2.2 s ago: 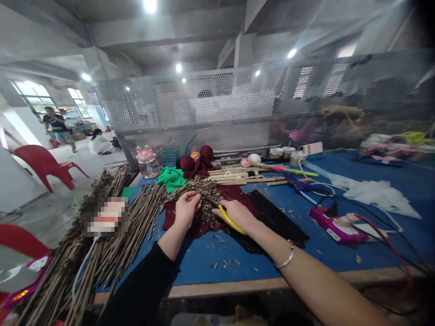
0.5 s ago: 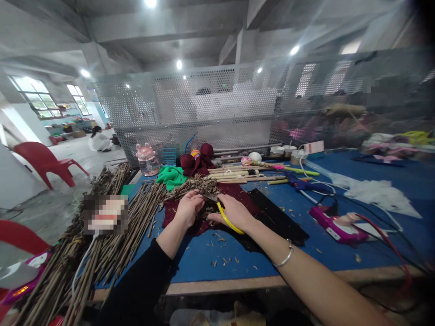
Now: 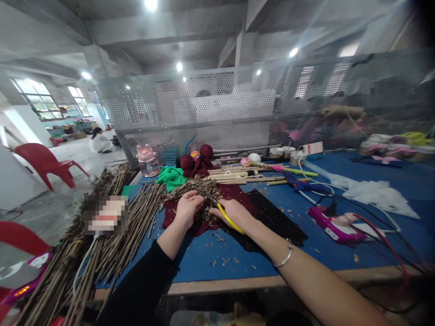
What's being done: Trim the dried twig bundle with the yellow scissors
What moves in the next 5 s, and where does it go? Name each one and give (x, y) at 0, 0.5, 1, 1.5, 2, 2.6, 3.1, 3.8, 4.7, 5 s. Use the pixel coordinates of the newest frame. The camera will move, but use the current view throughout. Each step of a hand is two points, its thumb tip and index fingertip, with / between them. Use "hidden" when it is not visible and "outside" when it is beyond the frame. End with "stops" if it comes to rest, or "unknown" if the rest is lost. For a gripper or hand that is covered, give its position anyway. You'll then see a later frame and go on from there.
yellow-handled scissors: (221, 210) (220, 209) (221, 211) (228, 200) (222, 208) (220, 208) (220, 211) (236, 196) (222, 208) (221, 209)
left hand: (204, 197)/(196, 192) (206, 200)/(198, 192) (205, 199)/(197, 194) (209, 212)/(207, 205) (205, 198)/(199, 191) (208, 201)/(204, 199) (204, 203)/(202, 203) (218, 203)/(218, 200) (206, 197)/(199, 192) (206, 195)/(199, 195)
right hand: (210, 210)/(219, 210) (209, 217)/(217, 204) (211, 211)/(220, 211) (219, 203)/(227, 196) (213, 220)/(216, 197) (211, 221)/(215, 201) (211, 215)/(220, 213) (227, 198)/(230, 191) (212, 217)/(217, 199) (210, 215)/(219, 208)

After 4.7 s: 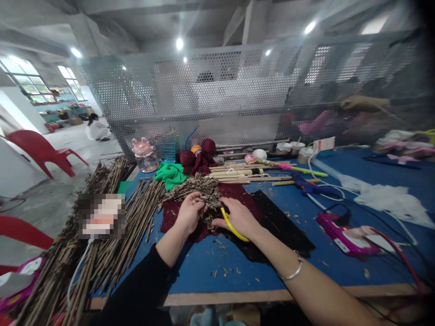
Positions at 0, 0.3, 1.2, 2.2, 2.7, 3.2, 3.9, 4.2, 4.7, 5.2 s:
yellow-handled scissors: (224, 212) (223, 213) (234, 205) (241, 199) (242, 197) (244, 201) stops
left hand: (207, 201)/(199, 194) (207, 199)/(199, 198) (201, 201)/(198, 191) (194, 196)/(194, 189) (219, 212)/(218, 202) (187, 203)/(186, 203) (183, 189)/(183, 180) (182, 187)/(185, 182) (189, 196)/(187, 199) (182, 192)/(185, 193)
right hand: (213, 222)/(218, 202) (212, 220)/(221, 212) (225, 205)/(232, 206) (231, 199)/(237, 195) (233, 198)/(239, 195) (237, 204)/(246, 200) stops

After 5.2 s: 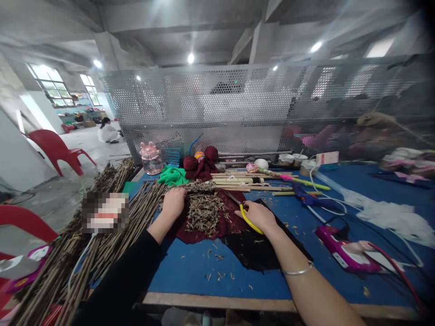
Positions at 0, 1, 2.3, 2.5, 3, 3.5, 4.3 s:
yellow-handled scissors: (242, 209) (235, 213) (235, 213) (235, 212) (234, 213) (234, 212) (240, 211)
dried twig bundle: (194, 188) (192, 186) (193, 190) (195, 190) (191, 193) (185, 196) (188, 195)
left hand: (183, 195)/(186, 196) (184, 187)/(184, 188) (183, 191)/(184, 190) (186, 204)/(190, 204) (181, 201)/(181, 198) (151, 208)/(155, 206) (158, 192)/(158, 193)
right hand: (237, 211)/(244, 209) (229, 216)/(233, 210) (229, 215)/(234, 211) (229, 215)/(234, 210) (230, 216)/(233, 211) (229, 216)/(233, 211) (233, 212)/(240, 209)

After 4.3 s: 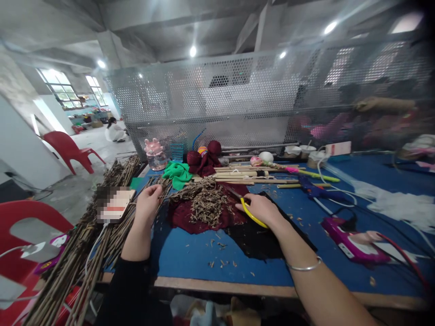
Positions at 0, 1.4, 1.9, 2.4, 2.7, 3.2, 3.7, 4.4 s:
yellow-handled scissors: (243, 203) (231, 210) (228, 208) (230, 212) (238, 202) (235, 203) (234, 204) (234, 200)
dried twig bundle: (191, 188) (196, 188) (196, 187) (195, 187) (197, 185) (194, 181) (198, 184) (200, 179)
left hand: (163, 185)/(163, 187) (209, 197)/(207, 194) (209, 195)/(203, 194) (208, 196)/(201, 195) (187, 192)/(186, 190) (180, 182)/(183, 181) (195, 191)/(195, 190) (189, 182)/(190, 180)
right hand: (236, 204)/(243, 201) (221, 215)/(227, 211) (218, 221)/(222, 203) (219, 217)/(225, 212) (227, 205)/(232, 200) (226, 207)/(230, 201) (225, 208)/(230, 201) (227, 205)/(232, 192)

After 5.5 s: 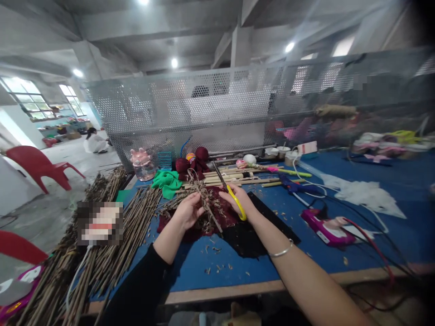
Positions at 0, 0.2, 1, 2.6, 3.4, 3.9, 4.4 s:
yellow-handled scissors: (229, 190) (224, 196) (222, 203) (231, 195) (225, 199) (215, 209) (219, 200)
dried twig bundle: (203, 199) (206, 195) (198, 193) (201, 193) (200, 194) (201, 195) (202, 190)
left hand: (202, 194)/(203, 194) (204, 190)/(206, 190) (188, 184)/(190, 190) (169, 185)/(171, 187) (169, 186)/(179, 197) (194, 189)/(198, 194) (209, 198)/(211, 203)
right hand: (220, 193)/(220, 187) (213, 203)/(213, 196) (214, 209)/(213, 197) (225, 203)/(223, 193) (218, 204)/(218, 192) (211, 210)/(207, 198) (214, 204)/(214, 192)

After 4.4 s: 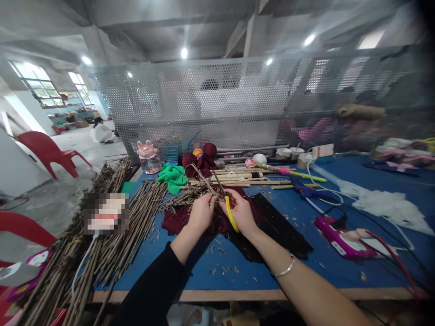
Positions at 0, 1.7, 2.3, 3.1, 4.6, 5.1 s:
yellow-handled scissors: (227, 200) (245, 190) (240, 192) (237, 195) (238, 196) (231, 200)
left hand: (217, 197)/(218, 202) (195, 188)/(198, 194) (205, 194)/(203, 186) (221, 203)/(221, 208) (201, 189)/(202, 193) (208, 195)/(206, 190)
right hand: (222, 203)/(222, 191) (236, 192)/(239, 182) (231, 196)/(235, 185) (224, 201)/(227, 191) (229, 196)/(228, 191) (220, 203)/(219, 200)

